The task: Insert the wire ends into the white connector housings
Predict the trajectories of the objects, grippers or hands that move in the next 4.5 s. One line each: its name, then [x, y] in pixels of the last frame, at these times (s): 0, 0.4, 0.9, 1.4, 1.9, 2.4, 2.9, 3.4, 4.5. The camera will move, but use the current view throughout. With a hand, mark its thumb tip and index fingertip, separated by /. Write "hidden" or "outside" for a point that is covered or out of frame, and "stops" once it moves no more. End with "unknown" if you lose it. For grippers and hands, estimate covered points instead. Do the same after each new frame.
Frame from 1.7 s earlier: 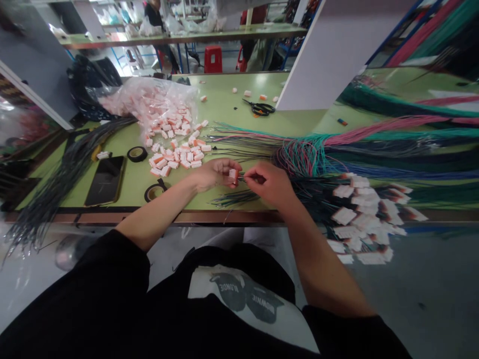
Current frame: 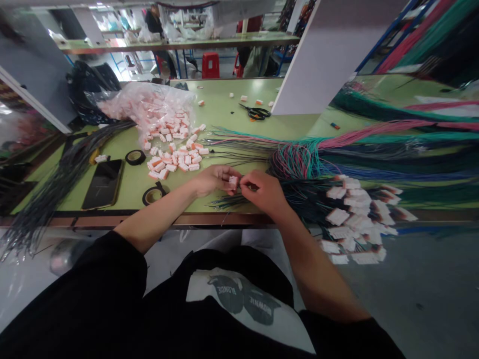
white connector housing: [233, 182] [230, 183] [229, 181] [230, 182] [228, 177] [227, 171] stops
thin dark wire: hidden hidden [244, 145] [237, 146] [240, 130] [230, 158] [238, 173] stops
left hand: [237, 190]/[239, 177] [233, 192]/[237, 180] [232, 191]/[234, 180] [233, 191]/[236, 180] [231, 186]/[232, 175] [230, 179]/[234, 167] stops
right hand: [242, 185]/[240, 190] [256, 163]/[253, 165] [247, 148]/[248, 148] [242, 148]/[240, 151] [245, 136]/[243, 135] [233, 157]/[231, 159] [245, 171]/[241, 172] [243, 172]/[240, 176] [243, 173]/[239, 178]

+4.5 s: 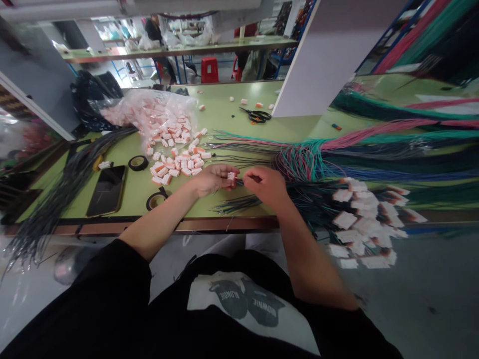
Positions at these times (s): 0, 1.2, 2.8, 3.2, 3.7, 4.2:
thin green wire: hidden [251, 136] [260, 132] [249, 137] [238, 160] [238, 168]
left hand: [234, 185]/[237, 173] [235, 185]/[236, 175] [237, 184]/[237, 174] [235, 181]/[236, 171] stops
right hand: [246, 177]/[242, 182] [259, 134]/[257, 133] [268, 131]/[267, 130] [257, 138]/[256, 144] [242, 161]/[241, 164] [244, 169]/[241, 173]

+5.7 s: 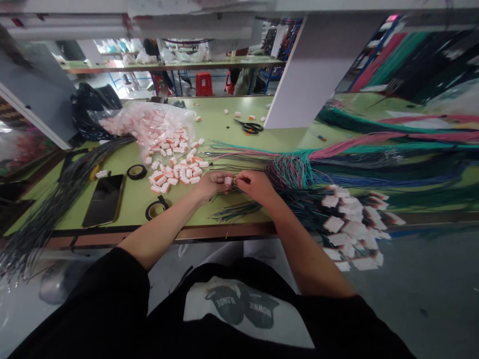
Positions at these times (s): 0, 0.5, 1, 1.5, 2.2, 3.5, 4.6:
thin colored wire: hidden hidden [238, 152] [238, 143] [234, 173] [234, 177] hidden
right hand: [238, 181]/[237, 186] [241, 164]/[239, 168] [242, 154]/[240, 155] [243, 141]/[240, 143] [237, 173]/[236, 174] [237, 178]/[237, 180] [255, 140]/[253, 142]

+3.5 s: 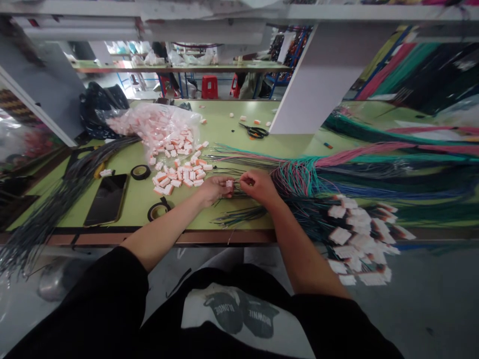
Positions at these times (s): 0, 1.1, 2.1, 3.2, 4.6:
thin pink wire: hidden [256, 146] [238, 149] [242, 180] [239, 177]
right hand: [240, 182]/[240, 185] [259, 145]/[258, 147] [242, 149]/[239, 152] [248, 182]/[245, 185] [239, 180]/[236, 178]

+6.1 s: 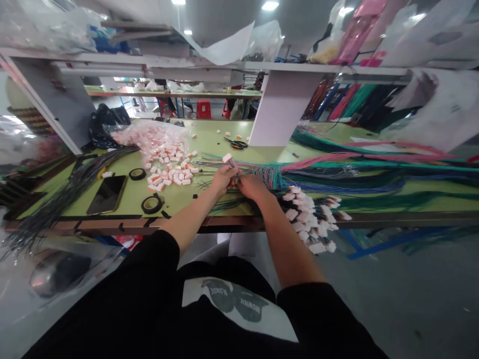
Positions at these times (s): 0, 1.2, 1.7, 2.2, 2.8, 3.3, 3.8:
white connector housing: [228, 159] hidden [240, 158] [240, 160] [244, 160] stops
black tape roll: [152, 204] [152, 204] [153, 198] [217, 184] [232, 188] [231, 190] [244, 183]
right hand: [236, 183]/[237, 179] [223, 155]/[222, 151] [158, 202]/[159, 204] [222, 189]/[219, 188] [234, 195]/[232, 183] [235, 192]/[234, 191] [251, 176]/[249, 177]

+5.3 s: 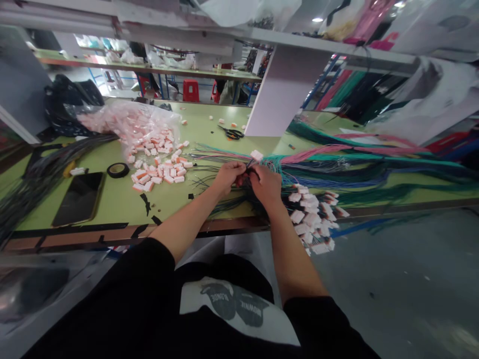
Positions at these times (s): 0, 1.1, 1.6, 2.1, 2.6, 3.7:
white connector housing: [257, 156] [265, 155] [250, 157] [240, 154] [231, 151] [299, 180]
black tape roll: [250, 177] [261, 182] hidden hidden hidden hidden
left hand: [246, 167]/[244, 171] [254, 176]/[254, 173] [246, 170]/[248, 173] [240, 165]/[238, 172] [232, 166]/[234, 165] [274, 182]/[280, 183]
right hand: [252, 172]/[247, 169] [254, 158]/[255, 162] [244, 165]/[243, 156] [245, 167]/[242, 171] [249, 190]/[241, 190] [281, 233]/[268, 228]

